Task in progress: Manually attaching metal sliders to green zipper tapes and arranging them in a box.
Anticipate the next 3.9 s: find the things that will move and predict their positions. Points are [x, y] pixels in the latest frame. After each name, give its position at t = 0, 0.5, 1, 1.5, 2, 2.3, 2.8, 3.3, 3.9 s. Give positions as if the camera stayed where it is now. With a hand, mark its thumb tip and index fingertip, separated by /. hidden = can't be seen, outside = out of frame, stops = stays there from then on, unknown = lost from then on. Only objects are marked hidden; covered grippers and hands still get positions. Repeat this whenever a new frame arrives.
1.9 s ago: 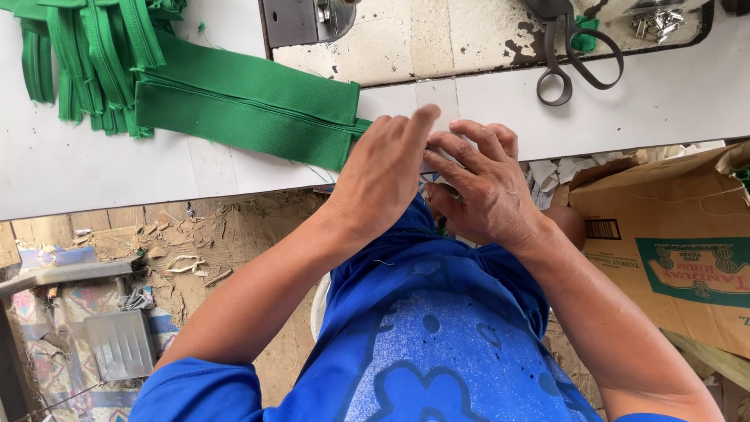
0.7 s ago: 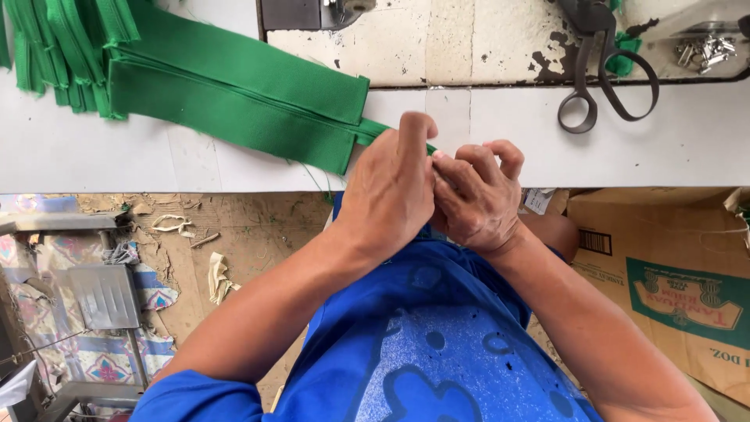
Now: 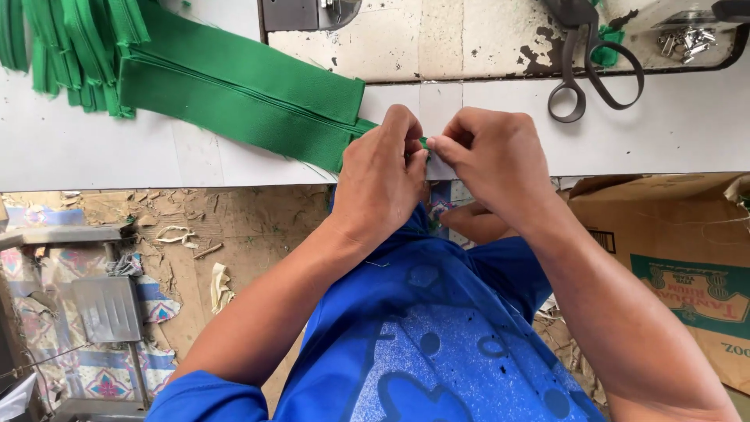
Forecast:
green fabric zipper panel: [244, 91] [248, 90] [247, 93] [242, 97] [246, 85] [235, 82] [241, 88] [304, 116] [340, 193]
small metal zipper slider: [423, 142] hidden hidden hidden hidden [355, 124] [277, 91] [195, 56] [325, 153]
left hand: [417, 156]/[411, 138] [419, 155]/[423, 144] [416, 145]/[411, 137] [408, 143]/[415, 133] [376, 133]/[386, 100] [341, 127]/[325, 94] [263, 100]/[257, 77] [199, 57]/[160, 25] [283, 141]/[301, 160]
right hand: [440, 135]/[445, 144] [444, 140]/[453, 146] [438, 145]/[456, 140] [433, 184]/[433, 163] [421, 166]/[423, 163] [422, 170]/[420, 163] [399, 176]/[404, 154] [436, 185]/[429, 188] [415, 259]/[430, 233]

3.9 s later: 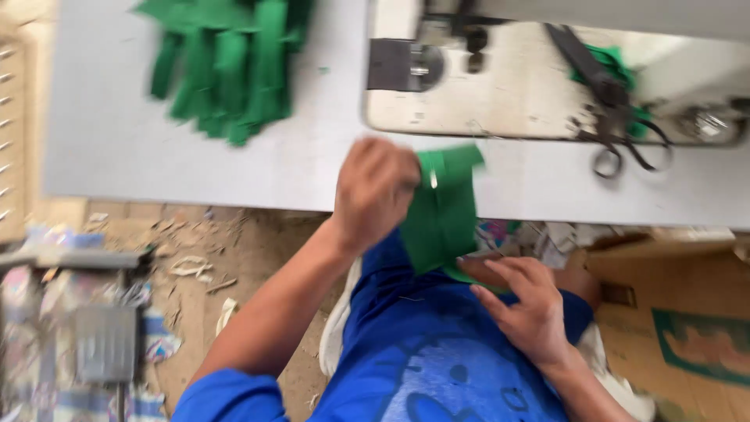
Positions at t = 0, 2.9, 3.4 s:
left hand: [401, 167]/[409, 184] [280, 125]/[275, 80] [313, 215]/[320, 157]
right hand: [475, 288]/[489, 264] [433, 388]/[436, 391] [499, 235]/[501, 256]

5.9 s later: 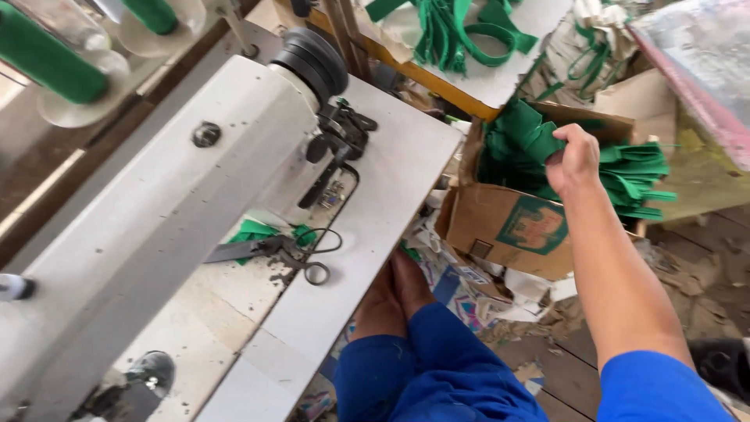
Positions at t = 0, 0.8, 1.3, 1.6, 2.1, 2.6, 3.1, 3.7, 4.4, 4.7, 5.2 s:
green fabric zipper panel: [533, 135] [420, 284] outside outside outside outside [218, 408] [198, 398] [270, 355] [264, 387] outside
right hand: [553, 133]/[556, 140] [453, 300]/[449, 296] outside/[271, 403] outside/[268, 408] [386, 264]/[389, 252] [345, 222]/[349, 221] [313, 284]/[305, 279] [292, 306]/[288, 304] [276, 326]/[281, 333] [280, 326]/[277, 323] [329, 252]/[325, 244]

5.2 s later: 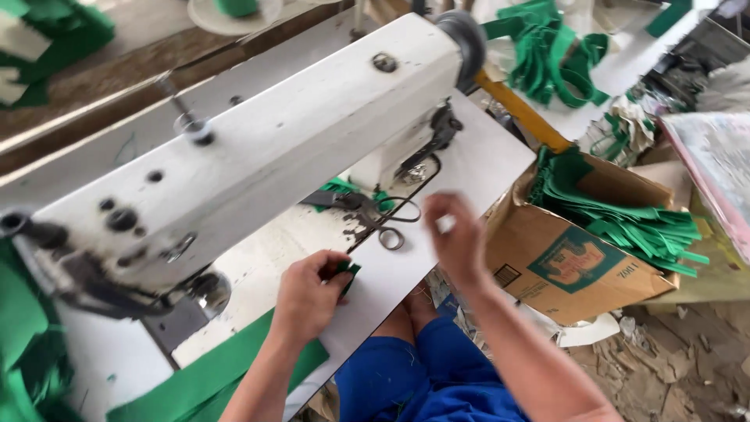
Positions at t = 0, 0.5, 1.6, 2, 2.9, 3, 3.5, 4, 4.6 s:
green fabric zipper panel: [223, 381] [206, 399] [220, 389] [219, 389] [219, 388] [216, 388] [220, 386] [216, 390] [215, 394]
small metal zipper slider: hidden hidden [379, 271] [375, 275] [365, 264] [364, 262] [362, 272] [362, 279] [357, 283]
left hand: [348, 276]/[352, 263] [350, 276]/[357, 261] [362, 284]/[369, 283] [361, 286]/[368, 284] [352, 273]/[361, 270] [350, 270]/[358, 267] [347, 271]/[355, 277] [350, 281]/[354, 286] [349, 281]/[355, 290]
right hand: [418, 217]/[420, 207] [408, 184]/[411, 179] [381, 271]/[384, 262] [377, 274]/[381, 267] [369, 269]/[371, 262] [368, 267]/[371, 260] [365, 272]/[368, 269] [367, 279]/[368, 274] [361, 285]/[357, 282]

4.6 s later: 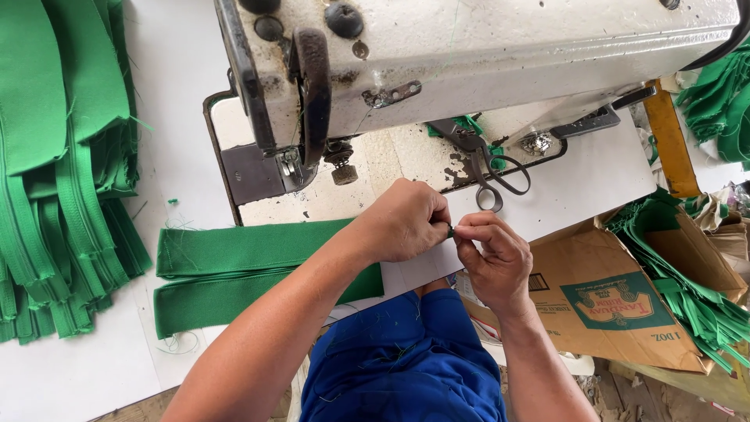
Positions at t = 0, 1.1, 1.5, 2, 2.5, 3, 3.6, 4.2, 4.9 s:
green fabric zipper panel: [270, 268] [280, 263] [283, 266] stops
small metal zipper slider: [452, 231] [466, 224] [465, 227] [464, 228] [465, 231] [468, 222] [466, 224] stops
left hand: [445, 225]/[448, 237] [454, 222]/[465, 228] [456, 229]/[459, 233] [457, 228]/[456, 233] [458, 229]/[462, 237] [459, 221]/[463, 229] [455, 223]/[458, 230] stops
right hand: [455, 235]/[455, 230] [469, 227]/[472, 223] [468, 230]/[471, 226] [466, 231]/[466, 229] [467, 234]/[468, 230] [473, 223]/[477, 220] [472, 225]/[474, 222] [471, 228]/[473, 225] [466, 229]/[469, 227]

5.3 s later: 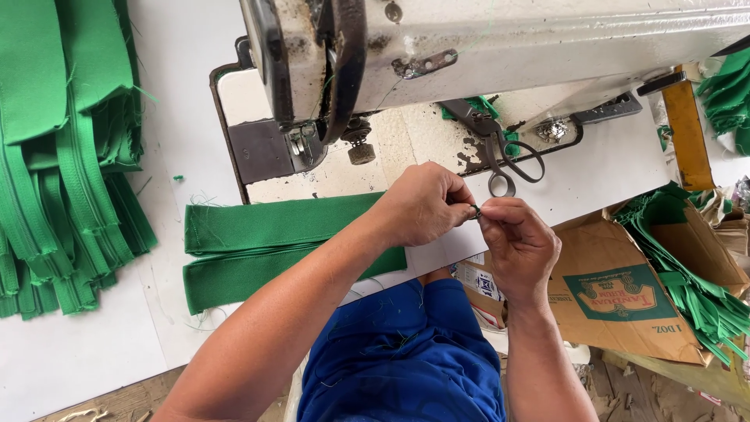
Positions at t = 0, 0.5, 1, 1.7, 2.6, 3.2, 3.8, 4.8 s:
small metal zipper slider: [478, 211] [486, 204] [483, 202] [486, 210] [491, 216] [491, 210] [480, 218] [477, 231]
left hand: [466, 209]/[472, 216] [477, 205]/[483, 206] [474, 199]/[480, 186] [475, 205]/[482, 194] [485, 215]/[497, 206] [492, 222]/[501, 196] [471, 213]/[487, 183] [466, 229]/[502, 159]
right hand: [481, 215]/[484, 213] [487, 209]/[495, 202] [490, 206]/[489, 202] [491, 215]/[490, 211] [498, 231]/[490, 232] [491, 216]/[486, 220] [483, 213]/[478, 219] [485, 240]/[476, 241]

